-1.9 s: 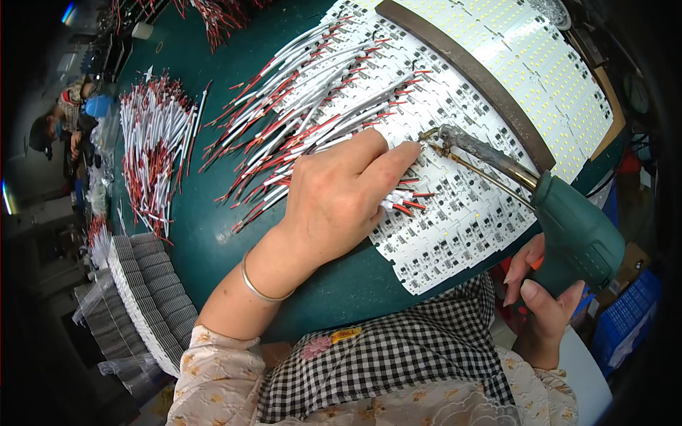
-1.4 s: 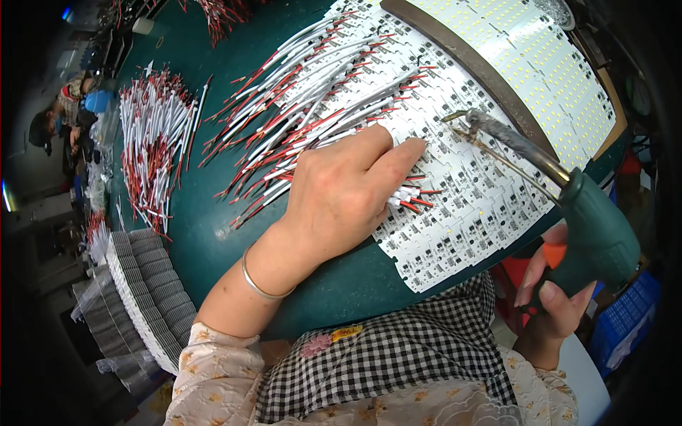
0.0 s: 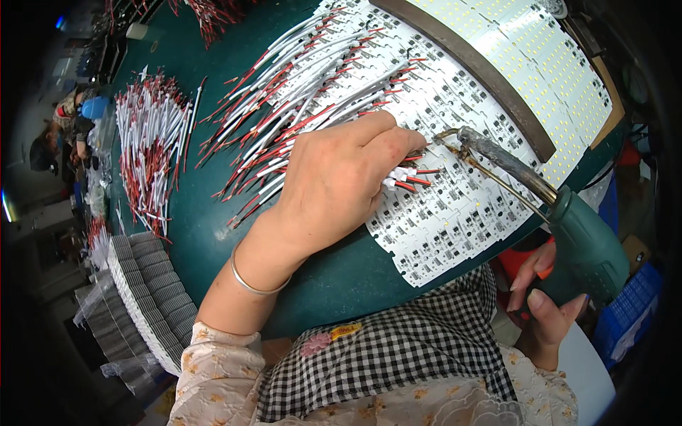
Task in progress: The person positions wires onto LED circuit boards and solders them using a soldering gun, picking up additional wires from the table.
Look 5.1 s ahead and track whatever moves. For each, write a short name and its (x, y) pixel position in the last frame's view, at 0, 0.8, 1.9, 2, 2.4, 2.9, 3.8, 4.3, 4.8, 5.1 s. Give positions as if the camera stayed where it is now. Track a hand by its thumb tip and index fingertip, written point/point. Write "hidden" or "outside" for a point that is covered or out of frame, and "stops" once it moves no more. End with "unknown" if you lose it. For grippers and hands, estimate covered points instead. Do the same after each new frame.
green soldering gun: (575, 226) (582, 230) (599, 212) (599, 211) (592, 209) (590, 207) (580, 197) (598, 195) (598, 194) (570, 164)
small bunch of white-sleeved red and black wires: (388, 177) (415, 197) (407, 169) (409, 172) (405, 175) (410, 175) (415, 180) (417, 182) (425, 208) (424, 320)
left hand: (383, 167)/(412, 140) (383, 182)/(424, 146) (393, 152)/(418, 126) (393, 152)/(417, 127) (388, 166)/(418, 129) (396, 169)/(421, 132) (400, 162)/(420, 130) (392, 172)/(421, 130) (416, 191)/(438, 149) (429, 274)/(475, 245)
right hand: (536, 288)/(546, 251) (541, 294)/(549, 242) (568, 277)/(574, 216) (566, 277)/(572, 215) (550, 283)/(565, 216) (548, 280)/(562, 214) (543, 273)/(551, 221) (559, 277)/(556, 216) (558, 276)/(559, 211) (502, 257)/(533, 179)

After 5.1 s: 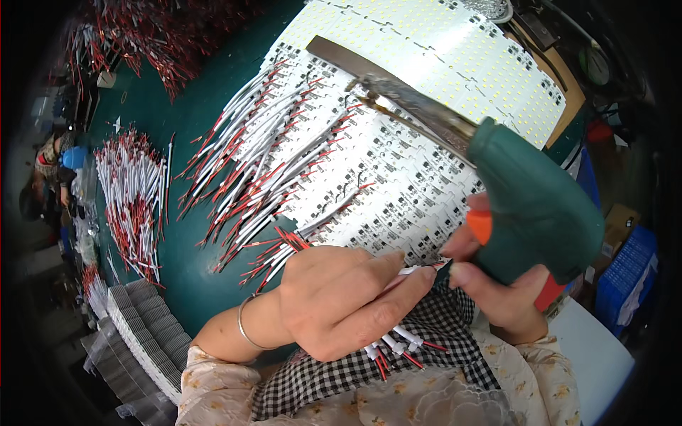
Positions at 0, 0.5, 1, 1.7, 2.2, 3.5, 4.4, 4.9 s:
green soldering gun: (514, 178) (504, 176) (553, 198) (527, 211) (551, 207) (528, 230) (563, 212) (578, 215)
small bunch of white-sleeved red and black wires: (384, 337) (389, 331) (357, 209) (366, 207) (369, 206) (361, 208) (351, 201) (346, 184)
left hand: (386, 297)/(418, 270) (389, 294)/(421, 263) (347, 204)/(365, 170) (348, 199)/(366, 169) (346, 203)/(370, 167) (358, 200)/(375, 173) (349, 183)/(363, 165) (315, 192)/(354, 138)
right hand: (454, 273)/(475, 199) (440, 268)/(462, 201) (494, 276)/(512, 215) (491, 278)/(501, 240) (510, 283)/(512, 227) (491, 291)/(499, 255) (526, 285)/(525, 229) (538, 291)/(542, 222)

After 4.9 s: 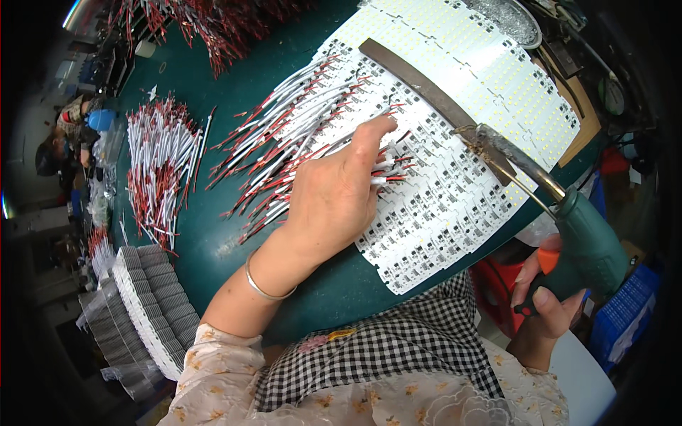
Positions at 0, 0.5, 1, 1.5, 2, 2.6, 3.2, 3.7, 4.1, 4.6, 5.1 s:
green soldering gun: (581, 226) (561, 216) (553, 218) (544, 214) (535, 213) (561, 226) (543, 235) (556, 243) (569, 231) (580, 199) (574, 194)
small bunch of white-sleeved red and black wires: (378, 174) (382, 178) (386, 180) (387, 183) (386, 183) (388, 181) (391, 190) (398, 194) (397, 195) (383, 163) (384, 176)
left hand: (348, 178)/(391, 132) (358, 170)/(395, 144) (363, 179)/(403, 150) (365, 180)/(406, 151) (365, 182)/(407, 152) (362, 179)/(406, 151) (370, 183)/(412, 157) (392, 181)/(410, 160) (381, 189)/(411, 162) (358, 162)/(394, 125) (368, 164)/(401, 133)
right hand: (540, 292)/(548, 231) (532, 280)/(537, 227) (518, 287)/(527, 228) (505, 276)/(517, 227) (500, 275)/(512, 228) (523, 287)/(535, 234) (504, 288)/(512, 257) (507, 297)/(516, 254) (525, 292)/(540, 233) (547, 270)/(554, 211) (541, 263)/(547, 203)

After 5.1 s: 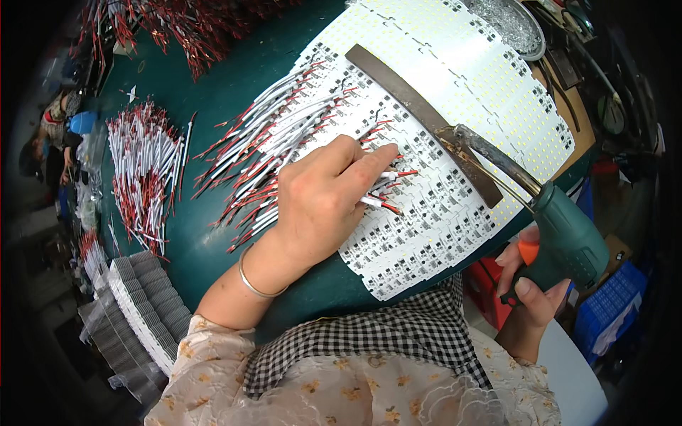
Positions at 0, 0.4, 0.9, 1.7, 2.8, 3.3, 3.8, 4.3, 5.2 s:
green soldering gun: (561, 219) (548, 224) (542, 223) (532, 228) (537, 242) (534, 253) (564, 236) (562, 234) (543, 225)
small bunch of white-sleeved red and black wires: (370, 193) (382, 199) (385, 196) (388, 194) (390, 199) (404, 209) (390, 196) stops
left hand: (354, 178)/(388, 151) (371, 184)/(402, 162) (371, 186)/(403, 162) (376, 187)/(404, 160) (377, 188)/(411, 167) (391, 191)/(406, 171) (379, 182)/(410, 155) (366, 177)/(408, 149) (366, 180)/(408, 151)
right hand: (519, 284)/(533, 223) (510, 291)/(520, 231) (504, 286)/(514, 231) (491, 284)/(502, 243) (499, 295)/(503, 260) (495, 298)/(507, 258) (524, 293)/(527, 240) (523, 289)/(529, 235) (502, 287)/(511, 243)

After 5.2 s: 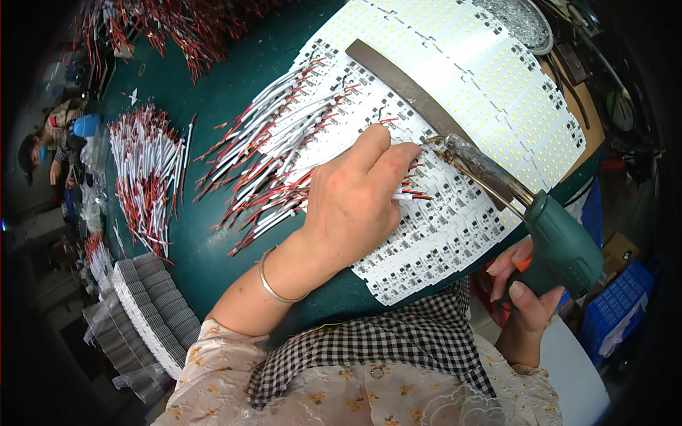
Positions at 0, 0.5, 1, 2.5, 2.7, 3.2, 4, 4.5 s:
green soldering gun: (553, 227) (555, 227) (573, 236) (572, 250) (558, 263) (510, 288) (493, 291) (482, 292)
small bunch of white-sleeved red and black wires: (395, 193) (396, 196) (394, 182) (380, 207) (319, 249) (328, 266) (341, 275) (348, 280)
left hand: (370, 181)/(413, 151) (377, 182)/(415, 149) (370, 176)/(415, 152) (375, 193)/(401, 170) (332, 236)/(333, 225) (318, 260)/(338, 252) (327, 266)/(347, 261) (328, 272)/(351, 262)
right hand: (511, 292)/(520, 246) (514, 291)/(521, 242) (533, 298)/(536, 243) (526, 307)/(534, 249) (514, 319)/(523, 260) (475, 340)/(485, 282) (460, 343)/(466, 291) (449, 338)/(455, 308)

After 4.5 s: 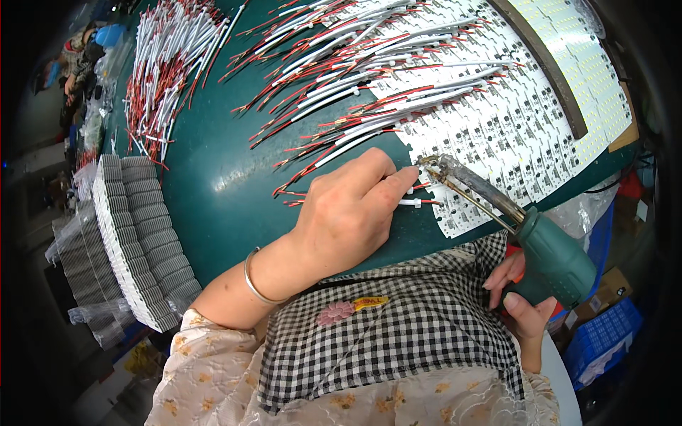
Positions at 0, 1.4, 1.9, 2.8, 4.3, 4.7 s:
green soldering gun: (546, 242) (565, 255) (550, 264) (566, 267) (590, 246) (573, 249)
small bunch of white-sleeved red and black wires: (402, 199) (399, 187) (402, 198) (408, 198) (407, 173) (410, 191)
left hand: (374, 189)/(415, 171) (370, 181)/(410, 170) (375, 186)/(413, 179) (381, 184)/(413, 179) (395, 166)/(412, 152) (390, 170)/(424, 155)
right hand: (507, 296)/(511, 263) (524, 311)/(529, 256) (507, 316)/(514, 281) (516, 321)/(523, 267) (542, 309)/(550, 248) (529, 307)/(537, 252)

